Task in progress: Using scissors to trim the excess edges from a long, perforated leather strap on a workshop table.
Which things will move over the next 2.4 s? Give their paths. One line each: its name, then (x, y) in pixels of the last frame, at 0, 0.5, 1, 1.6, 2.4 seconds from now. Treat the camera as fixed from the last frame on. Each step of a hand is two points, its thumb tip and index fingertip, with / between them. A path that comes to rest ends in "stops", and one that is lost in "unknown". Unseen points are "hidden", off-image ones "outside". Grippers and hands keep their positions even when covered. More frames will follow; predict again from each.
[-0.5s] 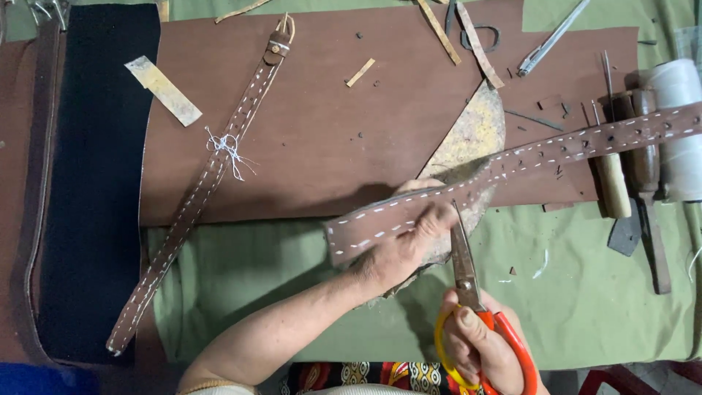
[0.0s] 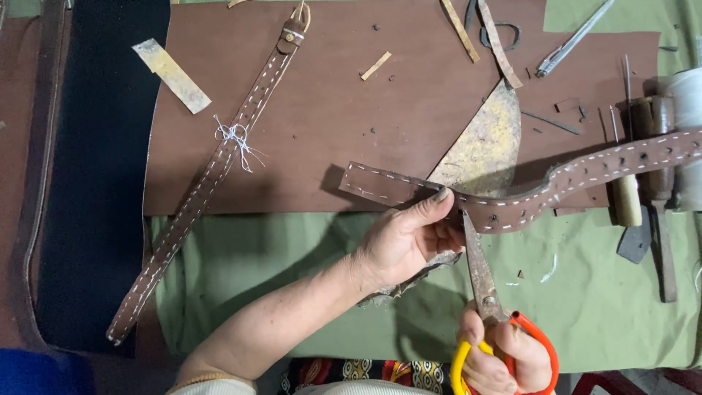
long perforated brown leather strap: (524, 206) (519, 195) (528, 192) (514, 168) (515, 178)
scissors with red and yellow handles: (490, 309) (507, 314) (511, 267) (516, 248) (512, 252)
left hand: (448, 198)/(460, 219) (451, 201)/(458, 233) (451, 213)/(471, 228) (451, 220)/(474, 231) (461, 227)/(474, 249)
right hand: (504, 328)/(476, 340) (530, 360)/(475, 303) (467, 309)/(525, 246) (500, 260)/(524, 215) (491, 260)/(518, 223)

